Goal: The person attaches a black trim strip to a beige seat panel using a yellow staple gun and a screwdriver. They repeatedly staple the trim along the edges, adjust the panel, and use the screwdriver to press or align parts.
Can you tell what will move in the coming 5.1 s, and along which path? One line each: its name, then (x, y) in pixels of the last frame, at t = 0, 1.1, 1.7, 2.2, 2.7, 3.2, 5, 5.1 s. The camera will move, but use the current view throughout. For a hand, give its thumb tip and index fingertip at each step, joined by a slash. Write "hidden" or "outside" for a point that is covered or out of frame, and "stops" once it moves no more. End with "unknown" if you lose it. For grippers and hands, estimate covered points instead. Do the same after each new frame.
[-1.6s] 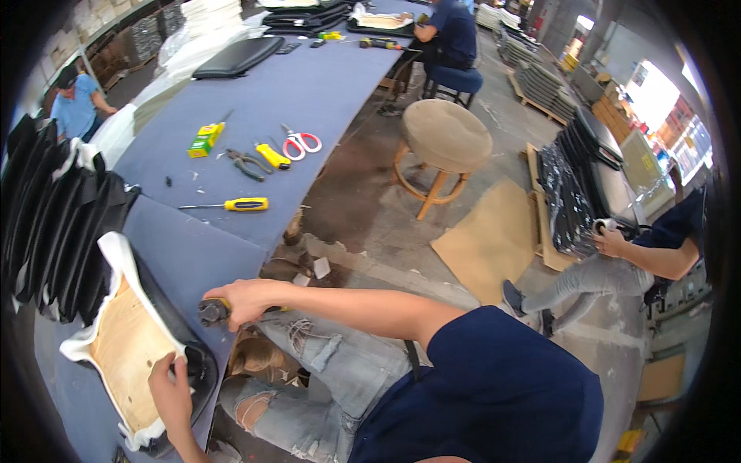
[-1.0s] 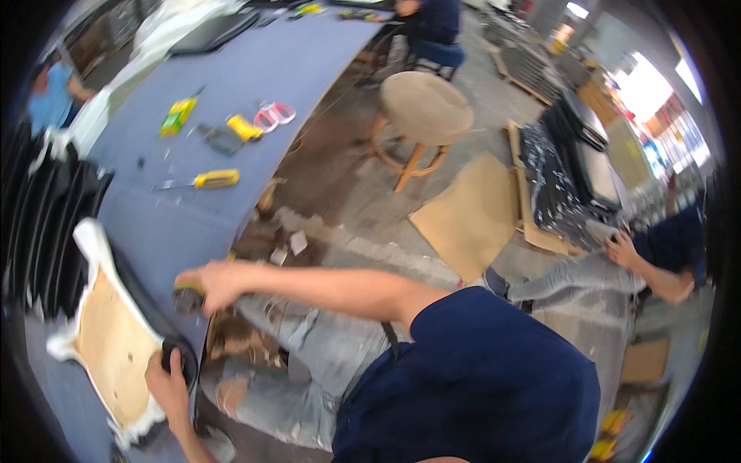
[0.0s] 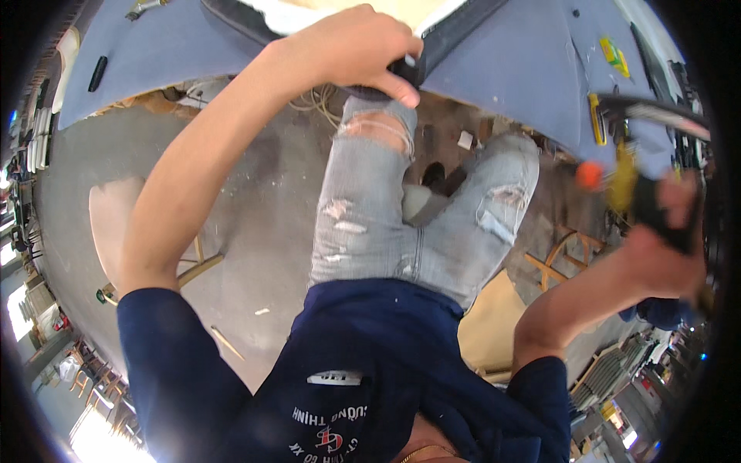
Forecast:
yellow pneumatic staple gun: hidden (431, 166) (442, 155) (431, 173) (439, 121) (433, 171) (430, 162) (431, 161)
wooden seat panel with white padding and black cover: (347, 12) (359, 22) outside (353, 4) outside outside stops
left hand: (414, 100)/(401, 57) (398, 79)/(374, 63) (401, 80)/(391, 56) (393, 77)/(375, 65) (402, 64)/(394, 50) (396, 72)/(363, 62) (404, 65)/(374, 51) (403, 69)/(373, 52)

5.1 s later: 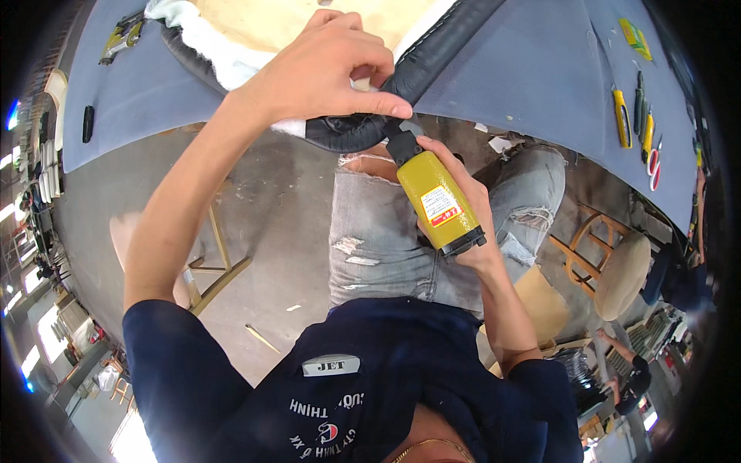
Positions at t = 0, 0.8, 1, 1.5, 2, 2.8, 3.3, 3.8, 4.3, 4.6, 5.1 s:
yellow pneumatic staple gun: (438, 199) (441, 167) (439, 155) (435, 136) (443, 166) (456, 143) (468, 122) (592, 92) (568, 83) (576, 109) (570, 106)
wooden seat panel with white padding and black cover: (318, 21) (310, 33) (307, 20) outside (311, 12) (308, 11) (311, 0) outside outside outside outside
left hand: (397, 98)/(360, 81) (402, 94)/(354, 86) (396, 84)/(349, 79) (395, 66)/(361, 62) (388, 80)/(358, 81) (381, 73)/(363, 69) (367, 50)/(352, 47) (350, 45)/(338, 45) (327, 34)/(318, 42) (301, 46)/(297, 56) (352, 109)/(313, 73)
right hand: (416, 211)/(422, 141) (430, 194)/(413, 113) (425, 186)/(409, 107) (420, 170)/(411, 97) (429, 186)/(423, 113) (434, 171)/(432, 97) (445, 147)/(442, 76) (551, 124)/(541, 86) (547, 86)/(553, 35) (535, 92)/(560, 49) (524, 89)/(546, 45)

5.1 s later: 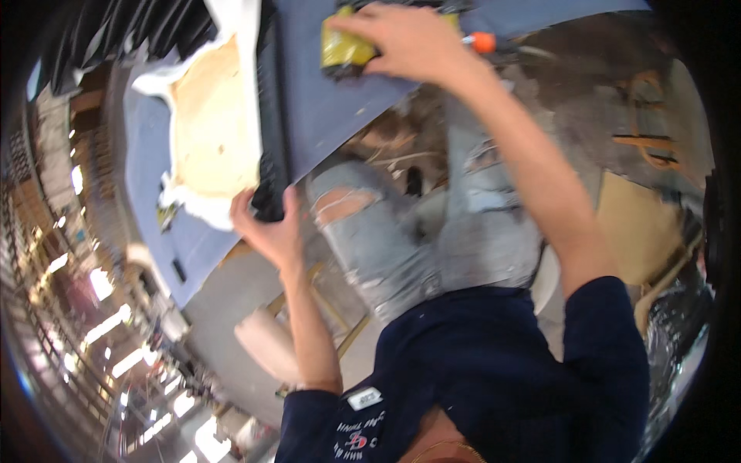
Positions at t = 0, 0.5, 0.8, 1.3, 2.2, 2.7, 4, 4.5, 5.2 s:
yellow pneumatic staple gun: (382, 42) (403, 21) (409, 11) (403, 22) stops
wooden seat panel with white padding and black cover: (218, 122) (218, 124) (214, 151) (207, 151) (216, 142) (202, 154) (131, 275) stops
left hand: (289, 190)/(249, 191) (241, 213)/(241, 213) (222, 253)/(221, 252) (231, 233)/(227, 237) (207, 226)/(192, 230) (271, 177)/(257, 161) outside outside outside
right hand: (370, 64)/(332, 25) (365, 54)/(339, 7) (372, 36)/outside (307, 53)/(303, 11) (345, 159)/(343, 128) (341, 151)/(347, 125) (341, 153)/(346, 135) stops

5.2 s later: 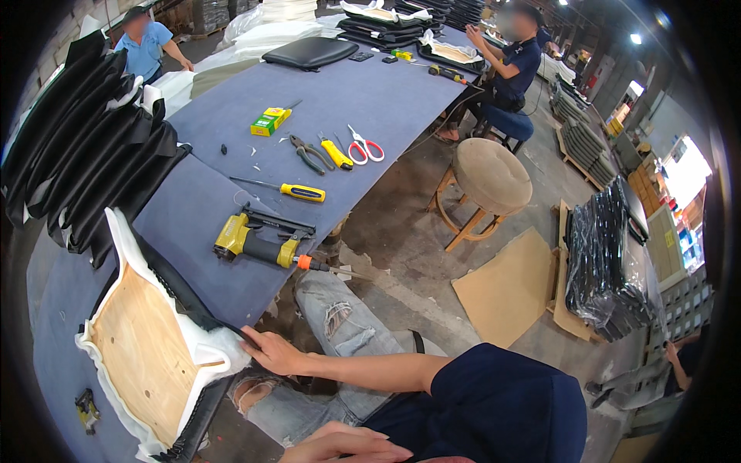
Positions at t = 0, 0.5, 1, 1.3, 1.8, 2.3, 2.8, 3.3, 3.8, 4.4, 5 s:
left hand: outside/(393, 458) outside outside outside outside outside (340, 380)/(328, 368) outside/(416, 458) outside outside outside

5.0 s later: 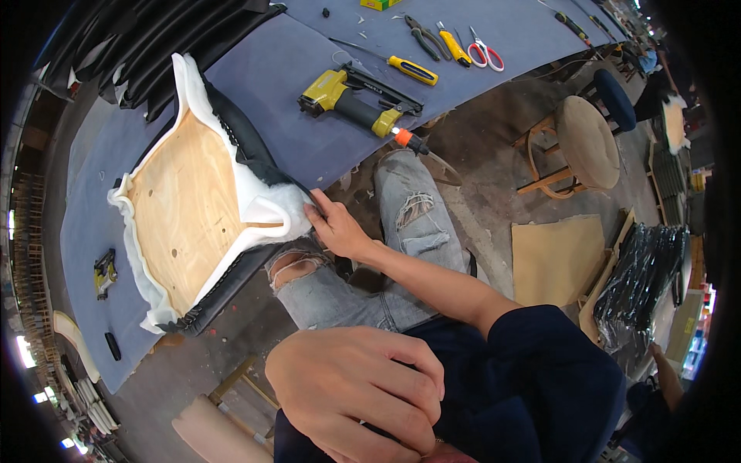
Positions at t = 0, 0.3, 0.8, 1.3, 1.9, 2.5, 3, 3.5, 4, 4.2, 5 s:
yellow pneumatic staple gun: (358, 103) (358, 103) (358, 103) (358, 103) (358, 103) (358, 103) (358, 103) (358, 103) (342, 111) (332, 108) (354, 108)
wooden seat panel with white padding and black cover: (192, 200) (192, 200) (192, 200) (212, 181) (178, 216) (175, 225) (173, 250) (184, 241) (169, 256) (167, 252) (173, 244)
left hand: outside/(414, 447) outside/(415, 444) (384, 411)/(376, 393) (245, 211)/(248, 204) (283, 256)/(277, 233) (335, 184)/(294, 200) (340, 180)/(311, 195) (283, 189)/(275, 201) (255, 201)/(252, 221) (246, 209)/(252, 220) (237, 199)/(235, 228)
right hand: (305, 208)/(310, 205) (305, 208)/(311, 207) (304, 208)/(310, 200) (313, 219)/(328, 218) (266, 222)/(280, 220) (304, 115)/(311, 153) (344, 155)/(347, 145) (325, 143)/(300, 150) (344, 110)/(344, 81) (327, 122)/(318, 88) (339, 120)/(331, 85)

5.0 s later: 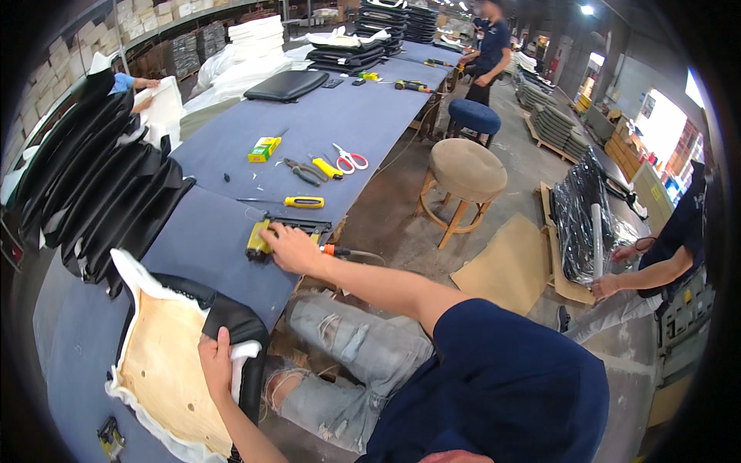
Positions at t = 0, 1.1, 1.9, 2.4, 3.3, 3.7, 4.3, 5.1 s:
yellow pneumatic staple gun: (285, 240) (295, 283) (258, 311) (280, 277) (292, 267) (289, 272) (291, 275) (265, 279)
wooden seat panel with white padding and black cover: (179, 365) (184, 370) (174, 356) (174, 356) (170, 348) (171, 344) stops
left hand: (221, 328)/(225, 354) (231, 318)/(236, 347) (222, 336)/(221, 354) (205, 333)/(207, 354) (213, 333)/(215, 353) (214, 334)/(216, 352) (174, 339)/(186, 360) (198, 344)/(200, 343)
right hand: (277, 254)/(263, 228) (302, 298)/(298, 284) (275, 327)/(258, 315) (291, 293)/(279, 284) (298, 290)/(280, 267) (302, 294)/(279, 267) (302, 297)/(278, 270) (284, 296)/(269, 276)

